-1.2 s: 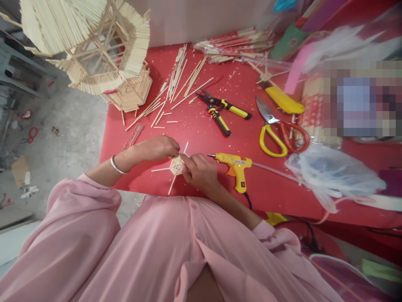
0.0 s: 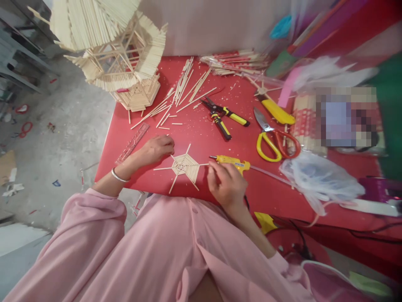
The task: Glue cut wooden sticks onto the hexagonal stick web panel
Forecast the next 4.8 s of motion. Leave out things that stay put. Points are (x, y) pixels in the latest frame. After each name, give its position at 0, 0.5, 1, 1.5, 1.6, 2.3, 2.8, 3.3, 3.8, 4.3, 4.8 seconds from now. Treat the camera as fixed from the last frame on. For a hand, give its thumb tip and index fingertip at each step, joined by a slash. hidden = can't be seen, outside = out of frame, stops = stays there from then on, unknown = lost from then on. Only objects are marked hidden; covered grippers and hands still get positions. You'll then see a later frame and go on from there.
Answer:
hexagonal stick web panel: (183, 166) (184, 164) (188, 167) (184, 168) (185, 167) (198, 143) (210, 148) (208, 146) (205, 147) (206, 146) (212, 157)
yellow hot glue gun: (232, 163) (234, 164) (232, 162) (222, 155) (228, 158) (397, 167) (278, 155) (256, 156) (252, 155) (252, 156) (261, 150)
left hand: (170, 151)/(171, 154) (171, 149)/(173, 151) (172, 149)/(176, 153) (173, 155)/(173, 159) (174, 154)/(173, 158) (177, 128)/(182, 134) (182, 142)/(189, 146) (181, 143)/(187, 146) (179, 145)/(186, 148) (180, 145)/(186, 146) (184, 145)/(187, 147)
right hand: (211, 169)/(207, 162) (236, 179)/(241, 171) (223, 177)/(236, 174) (214, 163)/(233, 162) (219, 164)/(238, 165) (303, 168)/(362, 178) (276, 165)/(305, 142) (270, 165)/(280, 148) (269, 164)/(274, 152) (271, 165)/(272, 154) (270, 161)/(280, 145)

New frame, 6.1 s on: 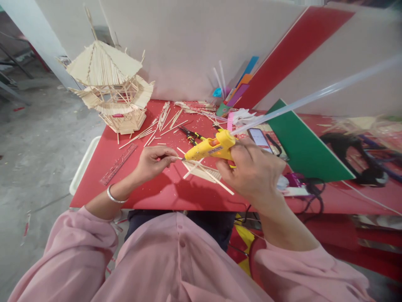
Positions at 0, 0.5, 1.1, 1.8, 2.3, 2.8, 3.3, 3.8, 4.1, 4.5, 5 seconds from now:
hexagonal stick web panel: (199, 169) (199, 170) (201, 169) (203, 168) (205, 168) (198, 165) (195, 162) (194, 155) (194, 155) (193, 154) (187, 149)
yellow hot glue gun: (214, 148) (217, 149) (232, 142) (236, 147) (229, 153) (231, 151) (219, 149) (220, 154) (222, 152) (227, 147) (237, 149)
left hand: (180, 158)/(178, 160) (180, 158)/(178, 161) (179, 157)/(177, 160) (186, 159)/(183, 164) (187, 158)/(184, 164) (185, 159)/(181, 163) (183, 160)/(180, 163) (181, 158)/(178, 160) (182, 157)/(179, 159) (180, 154)/(177, 157) (169, 150)/(169, 154)
right hand: (224, 155)/(226, 147) (229, 156)/(229, 149) (229, 152)/(240, 143) (233, 159)/(246, 151) (226, 163)/(239, 155) (227, 161)/(240, 151) (222, 158)/(227, 145) (221, 164)/(228, 153) (221, 161)/(230, 151) (225, 157)/(236, 145) (231, 158)/(244, 154)

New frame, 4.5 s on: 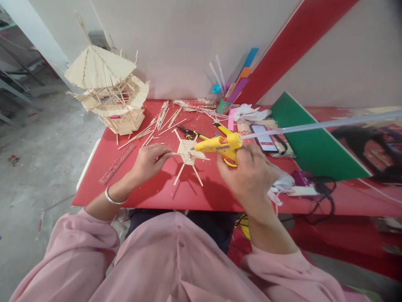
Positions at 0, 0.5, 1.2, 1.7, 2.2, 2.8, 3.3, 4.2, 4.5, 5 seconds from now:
hexagonal stick web panel: (188, 153) (181, 148) (185, 136) (182, 128) (181, 128) (183, 127) (183, 127) (178, 129) (178, 128) (176, 126)
yellow hot glue gun: (223, 145) (234, 147) (204, 156) (204, 153) (216, 140) (208, 145) (206, 146) (231, 137) (225, 139) (232, 143)
left hand: (173, 153)/(172, 156) (164, 149)/(164, 153) (166, 143)/(165, 148) (163, 139)/(161, 144) (164, 137)/(159, 144) (168, 133)/(163, 143) (168, 134)/(163, 142) (164, 137)/(158, 145) (164, 138)/(158, 145) (159, 137)/(155, 142)
right hand: (221, 156)/(232, 143) (228, 157)/(241, 152) (198, 165)/(203, 170) (199, 162)/(203, 165) (211, 149)/(214, 148) (205, 152)/(209, 150) (203, 154)/(205, 152) (224, 145)/(229, 138) (222, 147)/(226, 138) (228, 149)/(231, 139)

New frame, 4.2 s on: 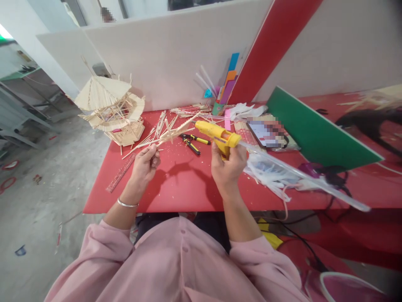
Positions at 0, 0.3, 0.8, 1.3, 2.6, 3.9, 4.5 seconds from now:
yellow hot glue gun: (219, 136) (213, 139) (220, 141) (208, 144) (203, 149) (195, 156) (210, 147)
left hand: (159, 143)/(155, 151) (159, 144)/(155, 151) (154, 143)/(152, 148) (153, 144)/(153, 149) (159, 146)/(158, 149) (162, 149)/(163, 152) (160, 150)/(161, 152)
right hand: (214, 144)/(218, 137) (211, 146)/(214, 137) (217, 148)/(219, 137) (210, 150)/(211, 140) (196, 156)/(199, 160) (191, 163)/(195, 165) (206, 155)/(210, 158)

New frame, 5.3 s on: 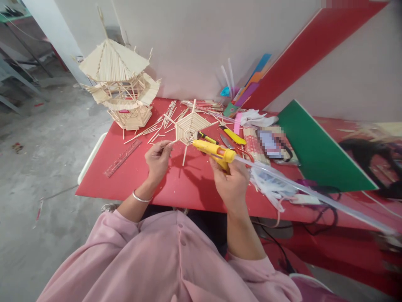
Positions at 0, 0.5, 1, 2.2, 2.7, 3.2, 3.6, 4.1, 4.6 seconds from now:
hexagonal stick web panel: (189, 130) (189, 131) (191, 136) (191, 137) (192, 139) (193, 141) (190, 138) (188, 138) (184, 155)
yellow hot glue gun: (215, 152) (211, 151) (211, 146) (208, 148) (226, 144) (219, 141) (201, 158) (215, 168) (306, 154)
left hand: (173, 142)/(171, 143) (172, 144)/(172, 145) (175, 147)/(175, 149) (175, 149)/(177, 151) (176, 150)/(177, 152) (176, 150)/(178, 153) (173, 149)/(175, 151) (170, 149)/(171, 150) (168, 155)/(168, 157)
right hand: (212, 159)/(216, 159) (207, 158)/(210, 153) (206, 154)/(209, 145) (207, 154)/(209, 146) (220, 150)/(225, 146) (215, 148)/(220, 142) (204, 165)/(205, 153) (210, 174)/(213, 170) (275, 168)/(292, 186)

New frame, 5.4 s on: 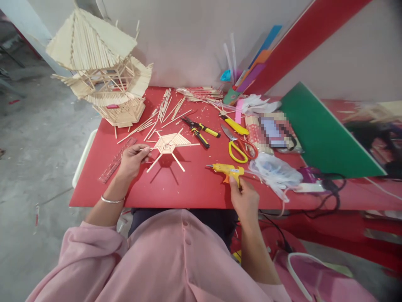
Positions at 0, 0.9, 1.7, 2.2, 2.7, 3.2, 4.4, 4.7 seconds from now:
hexagonal stick web panel: (167, 144) (175, 162) (176, 169) (172, 171) stops
short cut wooden stick: (151, 141) (151, 141) (151, 141) (152, 149) (169, 152) (172, 155) (165, 149) (164, 152)
left hand: (153, 148)/(149, 151) (162, 162)/(160, 164) (159, 158)/(160, 160) (147, 153)/(147, 152) (159, 155)/(161, 158) (163, 158)/(164, 161) (156, 153)/(157, 156) (154, 156)/(157, 159)
right hand: (232, 177)/(231, 183) (188, 177)/(190, 174) (191, 185)/(192, 185) (183, 193)/(185, 195) (183, 192)/(184, 194) (186, 176)/(183, 175) (190, 174)/(187, 165) (190, 182)/(190, 177)

